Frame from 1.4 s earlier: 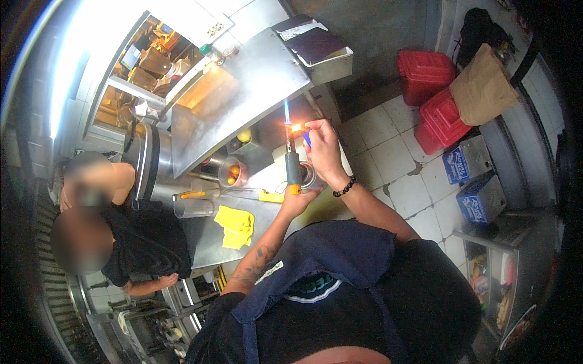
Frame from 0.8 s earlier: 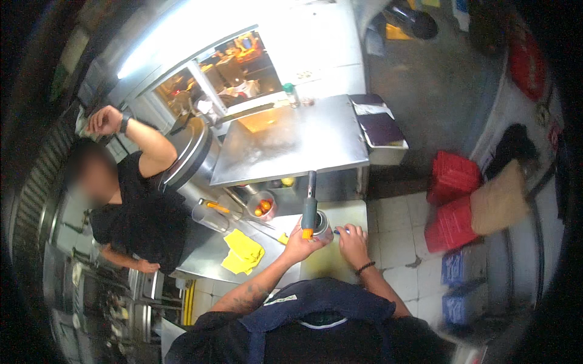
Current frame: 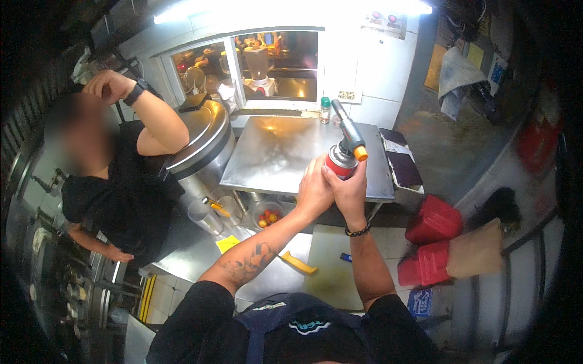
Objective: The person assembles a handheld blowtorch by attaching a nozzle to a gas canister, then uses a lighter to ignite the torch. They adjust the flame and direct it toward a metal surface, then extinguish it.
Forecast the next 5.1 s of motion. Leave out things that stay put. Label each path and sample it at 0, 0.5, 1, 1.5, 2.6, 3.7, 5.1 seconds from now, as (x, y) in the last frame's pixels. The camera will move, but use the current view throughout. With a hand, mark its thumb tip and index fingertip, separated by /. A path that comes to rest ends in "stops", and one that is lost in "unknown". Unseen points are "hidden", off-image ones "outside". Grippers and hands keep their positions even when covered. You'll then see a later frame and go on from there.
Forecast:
blowtorch with red and white gas canister: (343, 157) (342, 118) (351, 59) (341, 49) (310, 47) (271, 49) (338, 47)
left hand: (337, 174)/(328, 156) (294, 165)/(281, 142) (261, 167)/(255, 155) (260, 168)/(255, 156) (261, 167)/(258, 160) (265, 172)/(263, 173) (262, 169)/(260, 170)
right hand: (324, 168)/(352, 149) (333, 112)/(357, 103) (340, 50)/(374, 48) (329, 40)/(365, 37) (299, 33)/(325, 26) (266, 34)/(280, 22) (331, 27)/(350, 20)

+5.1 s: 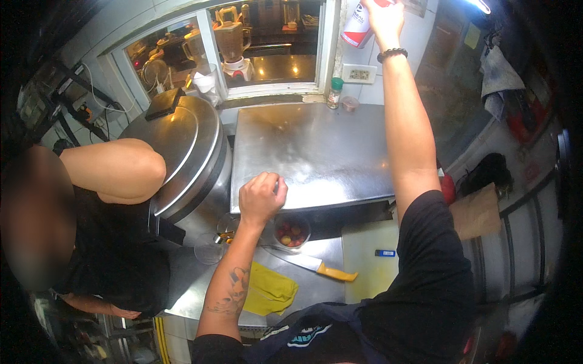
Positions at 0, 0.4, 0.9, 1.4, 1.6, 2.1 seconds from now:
blowtorch with red and white gas canister: (363, 19) (370, 22) (351, 27) (344, 30) (343, 29) (307, 7)
right hand: outside outside (344, 5)/outside outside outside outside

